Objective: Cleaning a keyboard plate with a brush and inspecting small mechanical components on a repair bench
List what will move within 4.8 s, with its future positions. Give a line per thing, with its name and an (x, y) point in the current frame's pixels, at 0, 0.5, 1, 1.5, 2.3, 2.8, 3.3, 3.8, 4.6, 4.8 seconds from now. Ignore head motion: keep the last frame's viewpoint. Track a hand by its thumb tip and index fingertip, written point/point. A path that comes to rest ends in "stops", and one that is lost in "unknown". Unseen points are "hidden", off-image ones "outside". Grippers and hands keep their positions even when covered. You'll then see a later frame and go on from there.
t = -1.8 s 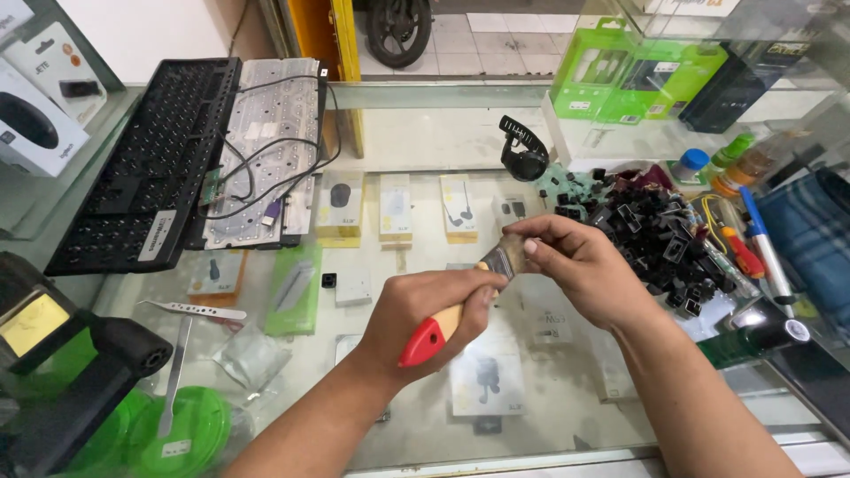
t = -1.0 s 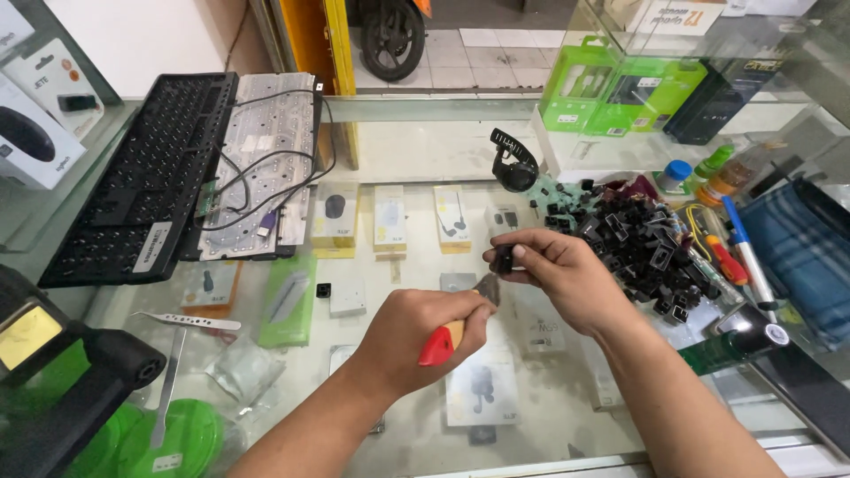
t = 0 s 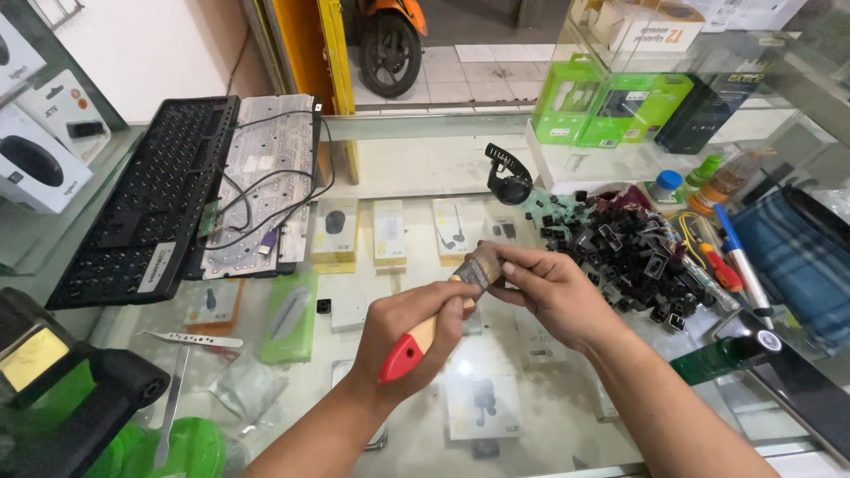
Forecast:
wooden paintbrush with red handle tip: (441, 312) (442, 312) (438, 311) (446, 331) (446, 323) (486, 408) (493, 419) (485, 402) (440, 312) (442, 303)
rectangular black keycap: (497, 273) (497, 273) (494, 274) (503, 278) (503, 274) (463, 286) (316, 295) stops
left hand: (463, 308)/(480, 305) (461, 305)/(476, 311) (455, 299)/(475, 300) (462, 313)/(480, 323) (465, 311)/(478, 323) (497, 398)/(487, 403) (491, 422)/(476, 429) (491, 396)/(478, 410) (456, 307)/(468, 274) (453, 300)/(464, 270)
right hand: (503, 271)/(479, 246) (498, 275)/(474, 253) (501, 273)/(477, 250) (505, 267)/(494, 253) (511, 258)/(484, 249) (472, 293)/(466, 279) (387, 274)/(378, 262) (602, 240)/(576, 233) (536, 233)/(529, 193) (497, 261)/(485, 248)

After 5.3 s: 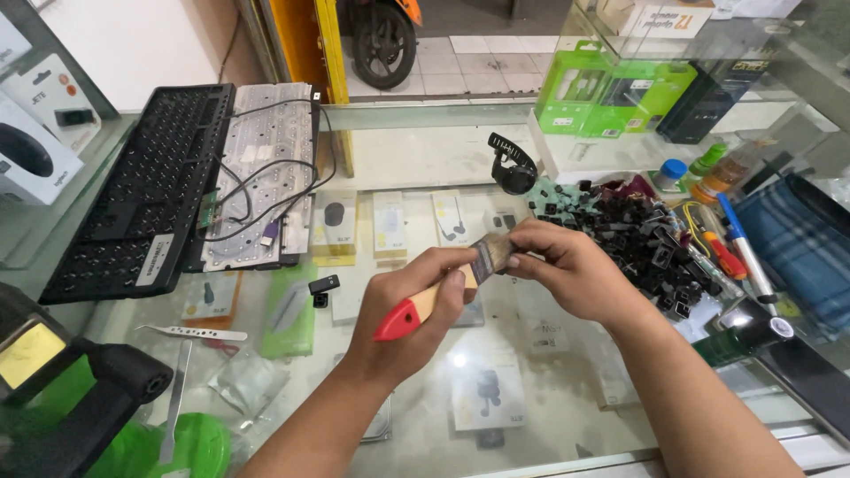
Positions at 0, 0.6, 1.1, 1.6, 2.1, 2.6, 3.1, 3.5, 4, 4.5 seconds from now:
wooden paintbrush with red handle tip: (445, 285) (434, 279) (433, 282) (450, 304) (438, 298) (450, 294) (446, 289) (448, 307) (457, 309) (456, 296)
large black Enter keycap: (525, 233) (513, 245) (506, 249) (511, 248) (509, 251) (518, 254) (519, 259) (511, 262) hidden hidden
left hand: (456, 278)/(477, 265) (452, 274)/(469, 264) (450, 274)/(471, 264) (466, 288)/(485, 276) (452, 287)/(470, 262) (461, 285)/(476, 253) (462, 283)/(481, 256) (473, 293)/(489, 273) stops
right hand: (513, 254)/(497, 245) (516, 248)/(501, 229) (513, 251)/(497, 237) (523, 244)/(491, 219) (531, 242)/(490, 219) (531, 241)/(495, 219) (531, 245)/(496, 220) (522, 254)/(488, 225) (522, 248)/(485, 243) (526, 245)/(496, 241)

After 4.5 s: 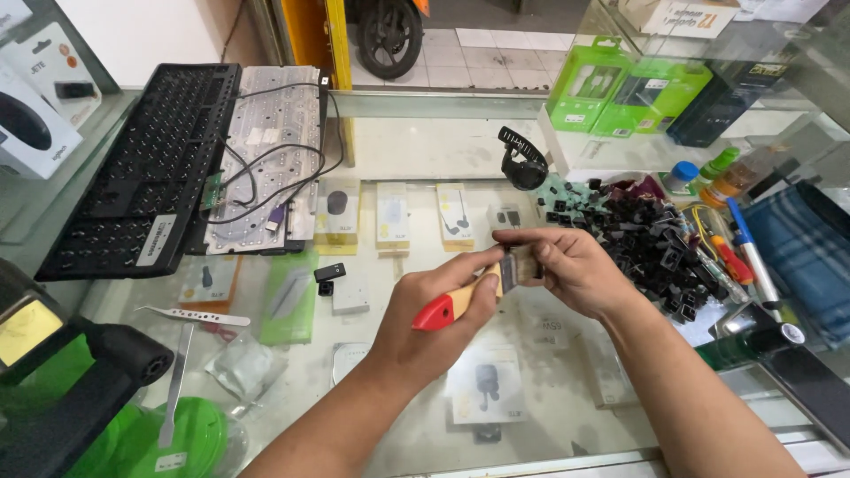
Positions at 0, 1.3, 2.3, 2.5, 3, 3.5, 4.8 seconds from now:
wooden paintbrush with red handle tip: (471, 289) (467, 281) (478, 301) (474, 298) (450, 278) (467, 289) (521, 338)
large black Enter keycap: hidden (531, 256) (518, 246) (522, 246) (531, 244) (554, 252) (556, 256)
left hand: (490, 286)/(502, 262) (484, 278)/(496, 252) (489, 287)/(501, 259) (488, 281)/(499, 251) (463, 266)/(472, 240) (482, 282)/(495, 258) (537, 329)/(546, 292)
right hand: (538, 242)/(507, 236) (542, 239)/(511, 228) (540, 230)/(502, 224) (537, 233)/(501, 227) (545, 237)/(516, 216) (548, 219)/(526, 219) (630, 194)/(562, 243)

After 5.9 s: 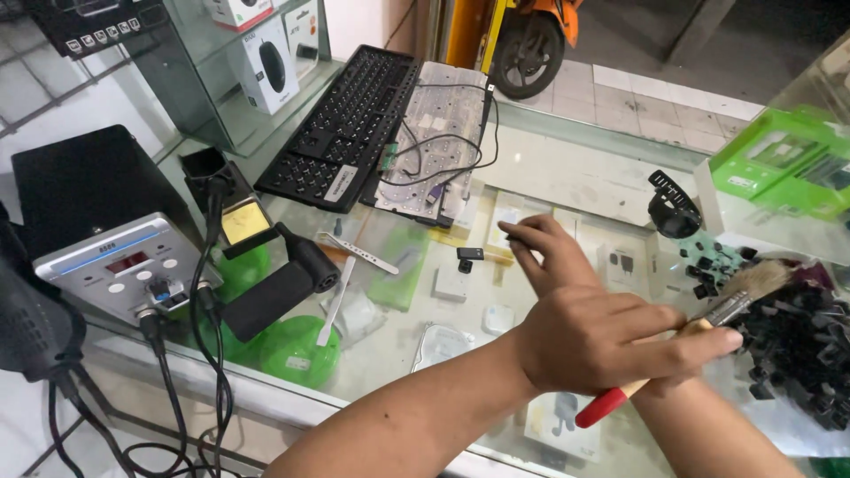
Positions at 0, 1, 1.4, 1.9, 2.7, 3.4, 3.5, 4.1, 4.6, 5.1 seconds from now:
wooden paintbrush with red handle tip: (680, 343) (633, 291) (596, 279) (598, 283) (626, 294) (639, 308) (641, 310) (644, 326) (645, 315) (644, 308)
large black Enter keycap: (513, 239) (407, 292) stops
left hand: (687, 331)/(730, 336) (660, 289)/(679, 278) (624, 271)/(623, 279) (627, 272)/(628, 279) (657, 297)/(666, 269) (674, 313)/(680, 288) (675, 313)/(686, 284) (680, 322)/(692, 296) (686, 317)/(695, 296) (681, 306)/(691, 272)
right hand: (514, 245)/(500, 227) (594, 286)/(561, 252) (792, 343)/(809, 319) (772, 344)/(784, 318) (669, 294)/(664, 276) (688, 300)/(666, 273) (693, 303)/(672, 277) (695, 306)/(665, 284) (686, 304)/(680, 293) (662, 307)/(660, 293)

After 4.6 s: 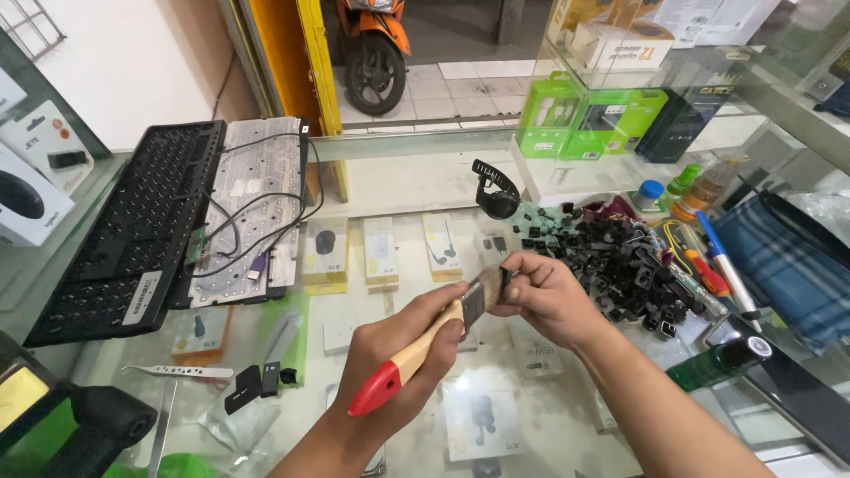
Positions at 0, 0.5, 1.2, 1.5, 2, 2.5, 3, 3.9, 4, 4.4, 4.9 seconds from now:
wooden paintbrush with red handle tip: (429, 341) (425, 335) (415, 336) (431, 340) (435, 338) (426, 336) (433, 334) (435, 355) (447, 350) (459, 355) (451, 363)
rectangular black keycap: (507, 278) (499, 288) (494, 307) (493, 300) (491, 290) (490, 280) (502, 282) (493, 285) (501, 289) (495, 286) hidden
left hand: (458, 332)/(472, 301) (453, 321)/(460, 280) (443, 325)/(459, 298) (450, 329)/(463, 308) (458, 331)/(471, 297) (449, 323)/(459, 296) (458, 326)/(467, 295) (463, 333)/(471, 308) (466, 335)/(476, 304) (468, 356)/(494, 318) (473, 352)/(496, 336)
right hand: (504, 291)/(500, 281) (482, 304)/(477, 291) (491, 317)/(493, 316) (491, 313)/(486, 312) (493, 308)/(482, 300) (496, 292)/(477, 269) (498, 292)/(471, 260) (510, 290)/(475, 259) (510, 290)/(475, 261) (507, 285)/(473, 271) (507, 297)/(471, 277)

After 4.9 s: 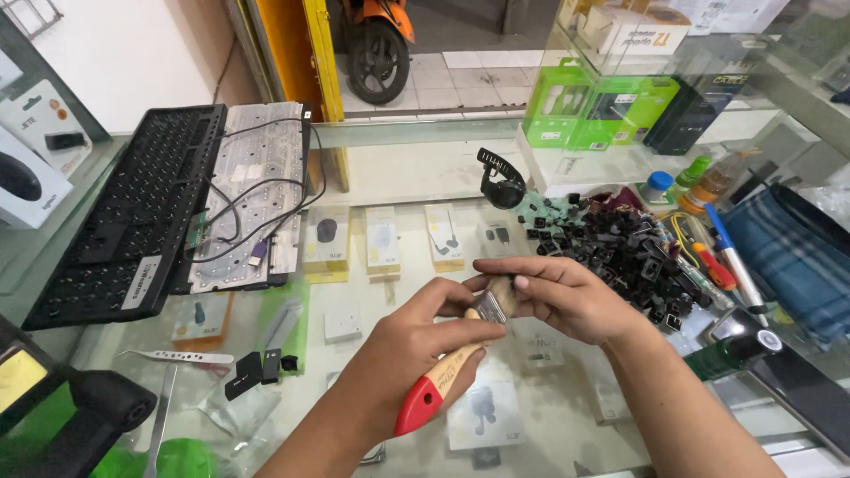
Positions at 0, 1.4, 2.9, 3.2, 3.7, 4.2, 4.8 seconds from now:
wooden paintbrush with red handle tip: (457, 353) (393, 302) (411, 302) (423, 303) (441, 327) (442, 325) (454, 324)
rectangular black keycap: hidden (319, 337) (239, 354) stops
black keycap: hidden hidden hidden (574, 227) (500, 260) (501, 254) (513, 255)
left hand: (479, 342)/(502, 326) (388, 284)/(394, 260) (424, 290)/(413, 255) (440, 298)/(432, 259) (459, 326)/(472, 290) (459, 319)/(469, 282) (463, 328)/(478, 286)
right hand: (514, 287)/(477, 266) (370, 320)/(367, 308) (605, 230)/(606, 225) (581, 223)/(577, 204) (512, 257)/(494, 246) stops

